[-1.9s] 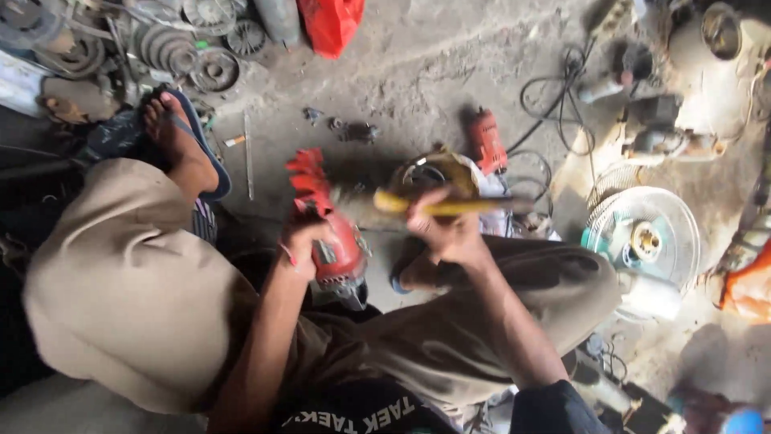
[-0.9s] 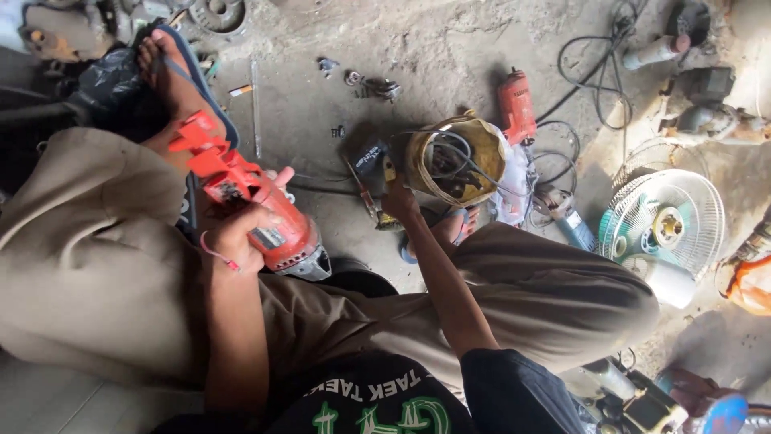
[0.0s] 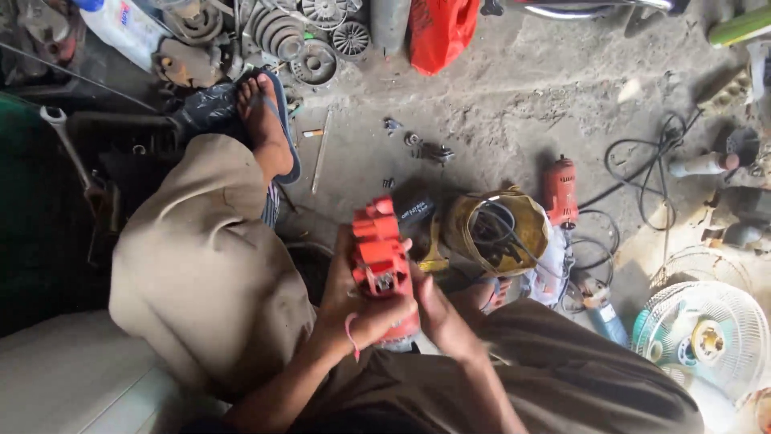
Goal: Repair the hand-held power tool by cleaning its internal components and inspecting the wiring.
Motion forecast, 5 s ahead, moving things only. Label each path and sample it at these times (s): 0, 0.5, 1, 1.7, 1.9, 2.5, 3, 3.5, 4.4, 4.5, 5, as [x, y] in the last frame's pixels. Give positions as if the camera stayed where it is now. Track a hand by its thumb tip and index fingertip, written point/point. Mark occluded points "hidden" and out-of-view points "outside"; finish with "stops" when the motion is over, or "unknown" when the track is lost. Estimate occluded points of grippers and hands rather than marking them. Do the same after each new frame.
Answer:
red angle grinder body: [385, 277] [419, 284] [363, 240] [333, 226] [335, 225] [348, 232] [362, 240] [371, 287] [406, 308] [412, 308] [437, 328]
black power cord with sleeve and wire ends: [374, 222] [374, 222] [374, 222] [374, 222] [374, 222] [374, 222] [374, 222] [394, 231] [523, 273] [537, 288] [553, 256]
black plastic grinder end cover: [413, 205] [413, 205] [413, 205] [410, 189] [415, 194] hidden hidden [524, 280] stops
clear-handled screwdriver: [400, 240] [400, 240] [400, 240] [400, 240] [400, 240] [400, 240] [400, 240] [402, 219] [408, 238] [408, 241] [414, 259]
left hand: [402, 291]/[386, 231] [438, 308]/[413, 253] [383, 233]/[376, 227] [355, 214]/[336, 207] [361, 216]/[338, 205] [379, 232]/[350, 213] [384, 262]/[383, 231] [369, 329]/[399, 274] [417, 345]/[437, 289] [430, 342]/[440, 290] [452, 363]/[465, 319]
right hand: [421, 270]/[387, 255] [449, 300]/[405, 284] [397, 256]/[423, 215] [416, 207]/[411, 197] [420, 217]/[416, 207] [399, 192]/[397, 179] [396, 179]/[400, 172] [405, 228]/[386, 225] [546, 307]/[521, 292] [558, 321]/[539, 304] [570, 270]/[567, 262]

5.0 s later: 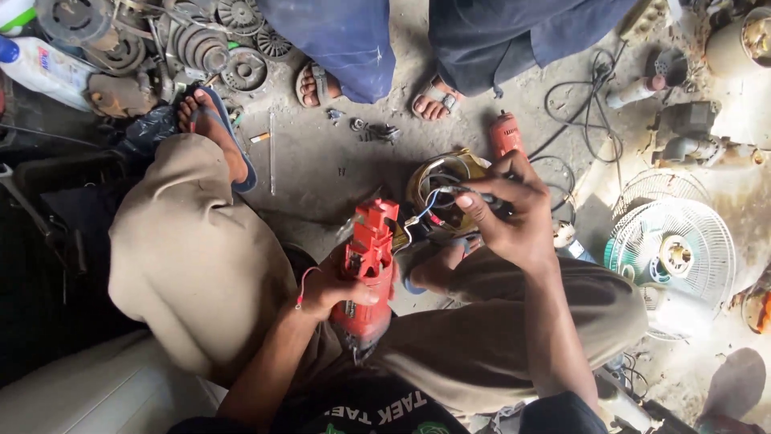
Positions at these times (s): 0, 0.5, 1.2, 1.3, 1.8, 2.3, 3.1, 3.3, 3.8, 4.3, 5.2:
red angle grinder body: [366, 277] [378, 310] [394, 312] [396, 302] [399, 273] [391, 260] [402, 262] [398, 263] [401, 268] [398, 260] [395, 259]
black power cord with sleeve and wire ends: [464, 193] [466, 204] [459, 243] [463, 246] [461, 244] [469, 260] [439, 224] [409, 229] [422, 226] [447, 228] [445, 226]
clear-handled screwdriver: [347, 225] [338, 192] stops
left hand: [383, 304]/[392, 265] [358, 320]/[405, 296] [385, 333]/[425, 318] [398, 338]/[425, 298] [396, 303]/[397, 250] [399, 295]/[394, 250] [419, 295]/[398, 249] [419, 286]/[392, 238] [428, 283]/[403, 257] [429, 282]/[391, 240] [420, 271]/[385, 238]
right hand: [463, 196]/[461, 190] [451, 206]/[453, 196] [445, 263]/[436, 246] [451, 273]/[453, 244] [460, 264]/[456, 237] [465, 256]/[472, 255] [434, 216]/[447, 228] [404, 216]/[418, 227] [398, 231]/[413, 231] [422, 241]/[428, 231] [421, 241]/[424, 236]

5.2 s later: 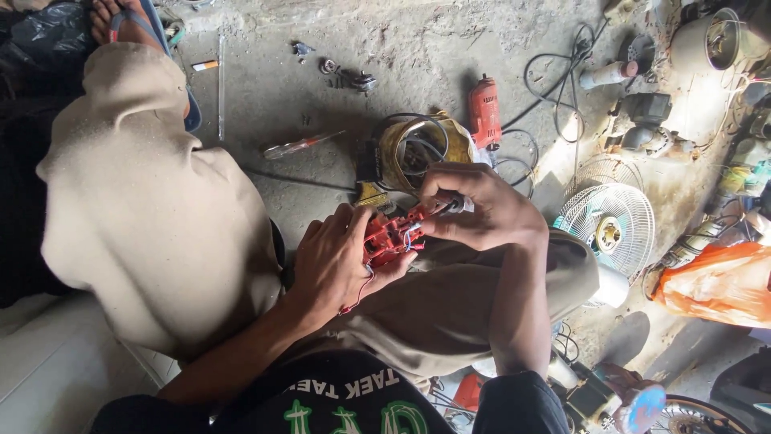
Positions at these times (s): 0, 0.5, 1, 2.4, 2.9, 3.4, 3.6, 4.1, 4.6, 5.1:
red angle grinder body: [388, 239] [382, 237] [384, 224] [375, 220] [374, 220] [401, 250] [407, 256] [389, 263] [383, 279] [380, 278]
black power cord with sleeve and wire ends: [446, 205] [433, 202] [426, 194] [450, 171] [435, 157] [437, 141] [448, 138] [456, 153] [422, 147] [397, 171]
left hand: [416, 254]/[377, 214] [410, 253]/[379, 215] [405, 242]/[371, 205] [407, 233]/[365, 195] [407, 234]/[360, 198] [419, 282]/[398, 202] [430, 275]/[411, 207] [399, 242]/[403, 196] [407, 237]/[409, 244] [404, 224]/[408, 233]
right hand: [423, 223]/[427, 217] [402, 219]/[414, 209] [421, 221]/[433, 196] [413, 198]/[401, 181] [413, 180]/[396, 171] [435, 153]/[412, 158] [442, 152]/[415, 159] [434, 167]/[417, 171] [407, 166]/[399, 181] [439, 174]/[423, 183]

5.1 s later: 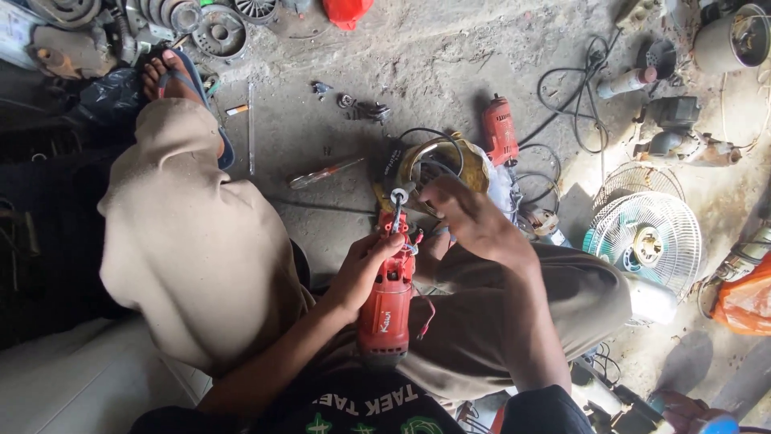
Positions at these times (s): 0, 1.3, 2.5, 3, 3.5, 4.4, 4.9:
red angle grinder body: [388, 293] [387, 285] [376, 289] [376, 288] [374, 288] stops
small black cord clamp: hidden hidden [391, 214] [389, 211] [385, 219] [389, 232] [385, 234]
left hand: [408, 241]/[414, 250] [409, 244]/[416, 243] [400, 232]/[411, 226] [401, 231]/[411, 227] [394, 238]/[405, 229] [402, 254]/[408, 243] [401, 254]/[412, 249]
right hand: [438, 193]/[426, 203] [409, 231]/[406, 225] [402, 223]/[401, 210] [402, 219]/[401, 201] [391, 224]/[392, 217] [401, 232]/[394, 243] [399, 238]/[394, 246]

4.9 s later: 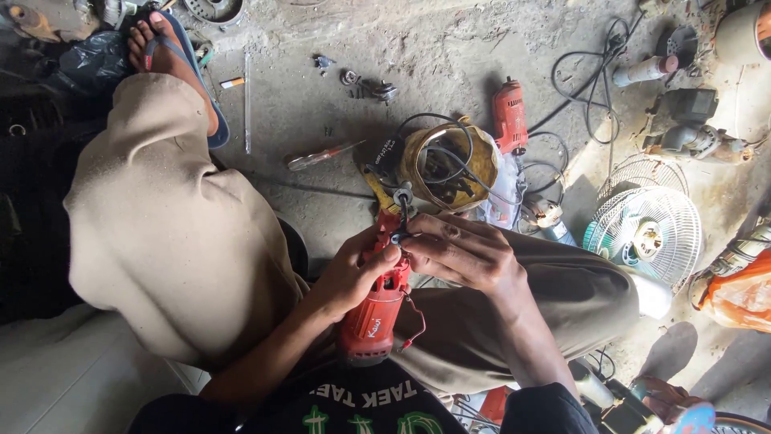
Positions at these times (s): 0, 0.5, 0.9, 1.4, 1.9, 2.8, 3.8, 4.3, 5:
red angle grinder body: [375, 295] [373, 294] [369, 289] [367, 288] [372, 282] [349, 245] [359, 263] [367, 262] [362, 258]
black power cord with sleeve and wire ends: [402, 197] [404, 218] [397, 212] [398, 212] [393, 203] [344, 164] [358, 184] [368, 192] [376, 212]
small black cord clamp: [395, 239] [398, 278] [390, 269] [390, 269] [388, 250] [349, 205] [369, 231] [375, 247] [380, 272]
left hand: [410, 257]/[421, 250] [401, 285]/[397, 262] [391, 276]/[393, 249] [389, 279]/[390, 257] [396, 259]/[395, 250] [351, 212]/[355, 219] [369, 239]/[361, 223] [382, 258]/[372, 230] [386, 280]/[376, 245]
right hand: [411, 244]/[405, 252] [415, 290]/[415, 293] [402, 277]/[404, 282] [404, 277]/[406, 281] [395, 261]/[402, 261] [336, 135]/[335, 129] [375, 243]/[385, 243] [379, 261]/[391, 260] [385, 279]/[400, 274]

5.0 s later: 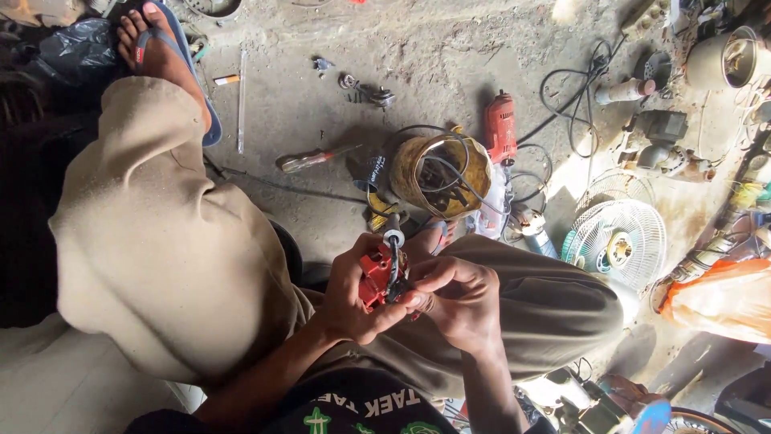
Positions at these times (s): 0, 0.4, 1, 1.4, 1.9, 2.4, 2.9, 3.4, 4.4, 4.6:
red angle grinder body: [378, 277] [376, 276] [398, 257] [377, 239] [383, 272] [405, 271] [395, 256] [395, 259] [404, 260] [404, 264]
black power cord with sleeve and wire ends: [393, 231] [393, 231] [412, 202] [397, 199] [400, 221] [421, 224] [409, 206] [409, 211] [416, 214] [418, 217]
small black cord clamp: [396, 291] [394, 291] [416, 262] [404, 249] [419, 292] [445, 297] [427, 274] [427, 272] [432, 276] [431, 280]
left hand: [403, 299]/[393, 264] [390, 299]/[394, 263] [418, 279]/[407, 235] [403, 261]/[384, 217] [421, 302]/[397, 240] [425, 311]/[416, 242] [419, 293]/[405, 232] [427, 291]/[404, 233] [437, 290]/[407, 235] [442, 297]/[410, 237]
right hand: [400, 298]/[415, 293] [398, 296]/[408, 302] [426, 270]/[442, 264] [410, 258]/[424, 245] [420, 291]/[436, 285] [445, 305]/[465, 293] [447, 282]/[452, 281] [444, 280]/[447, 278] [459, 274]/[443, 280] [462, 277]/[442, 279]

